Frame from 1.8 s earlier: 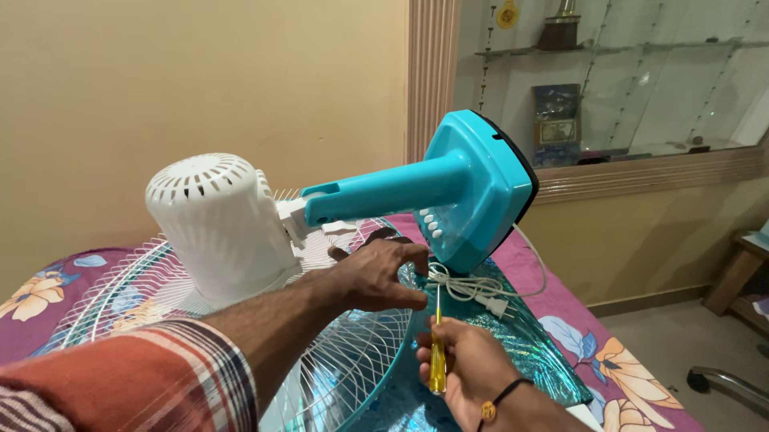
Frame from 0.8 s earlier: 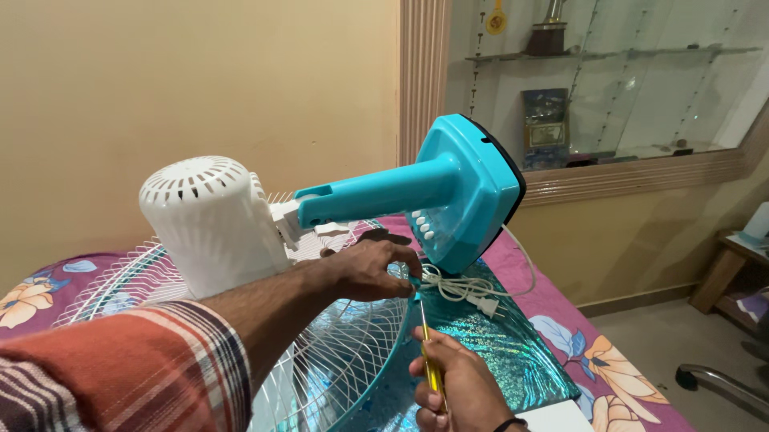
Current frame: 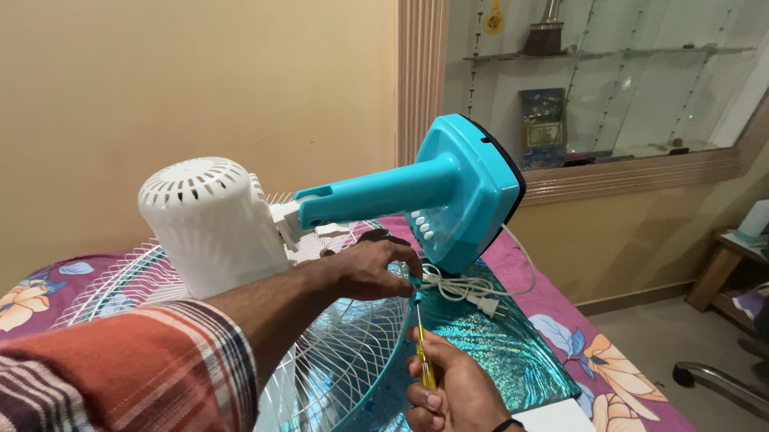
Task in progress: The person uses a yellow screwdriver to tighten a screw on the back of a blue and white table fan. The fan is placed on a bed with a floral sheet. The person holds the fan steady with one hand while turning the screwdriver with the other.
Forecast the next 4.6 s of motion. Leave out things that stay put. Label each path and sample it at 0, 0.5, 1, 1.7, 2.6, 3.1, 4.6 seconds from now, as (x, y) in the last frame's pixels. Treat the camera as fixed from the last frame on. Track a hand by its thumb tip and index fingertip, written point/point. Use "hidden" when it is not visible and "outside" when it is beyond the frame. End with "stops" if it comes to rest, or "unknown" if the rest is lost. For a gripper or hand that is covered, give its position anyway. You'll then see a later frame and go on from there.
yellow screwdriver: (424, 358) (427, 355) (429, 348) (428, 346) (423, 336) (428, 341) (434, 351)
right hand: (429, 343)/(412, 338) (431, 340)/(415, 337) (417, 329)/(411, 343) (416, 333)/(418, 342) (407, 339)/(421, 348) (419, 330)/(424, 345) (437, 336)/(419, 352)

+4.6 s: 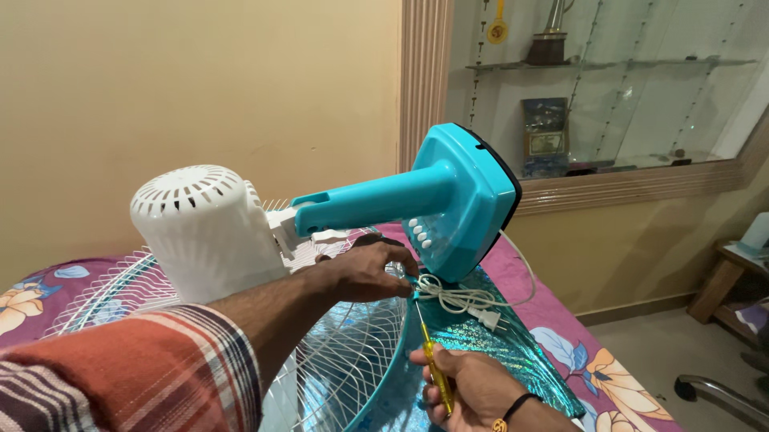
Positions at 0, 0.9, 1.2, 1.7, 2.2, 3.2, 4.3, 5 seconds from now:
yellow screwdriver: (434, 364) (434, 359) (425, 350) (421, 358) (422, 362) (447, 372) (457, 359) (457, 359)
right hand: (437, 348)/(418, 364) (431, 332)/(427, 347) (421, 332)/(425, 342) (415, 343)/(415, 353) (421, 356)/(407, 358) (436, 376)/(439, 376) (414, 302)/(413, 291) (416, 319)/(421, 301)

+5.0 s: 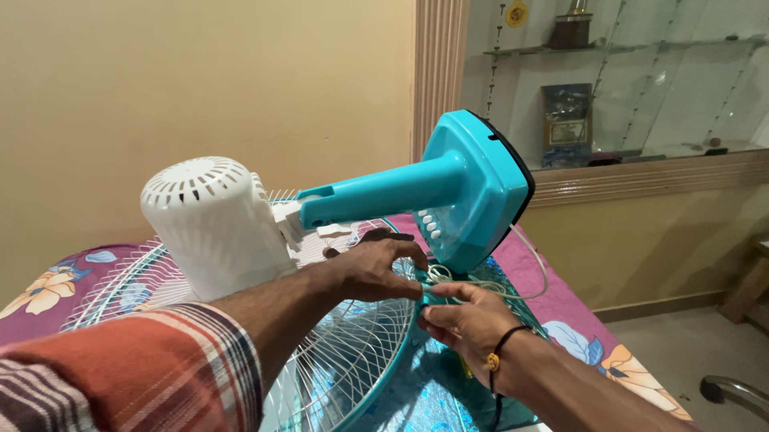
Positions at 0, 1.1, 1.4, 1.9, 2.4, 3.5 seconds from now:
left hand: (417, 297)/(420, 268) (424, 296)/(425, 281) (435, 301)/(432, 286) (439, 310)/(436, 289) (439, 309)/(436, 289) (433, 321)/(438, 303)
right hand: (426, 313)/(431, 295) (444, 303)/(447, 296) (448, 300)/(448, 293) (452, 303)/(453, 293) (447, 311)/(458, 298) (522, 343)/(521, 339)

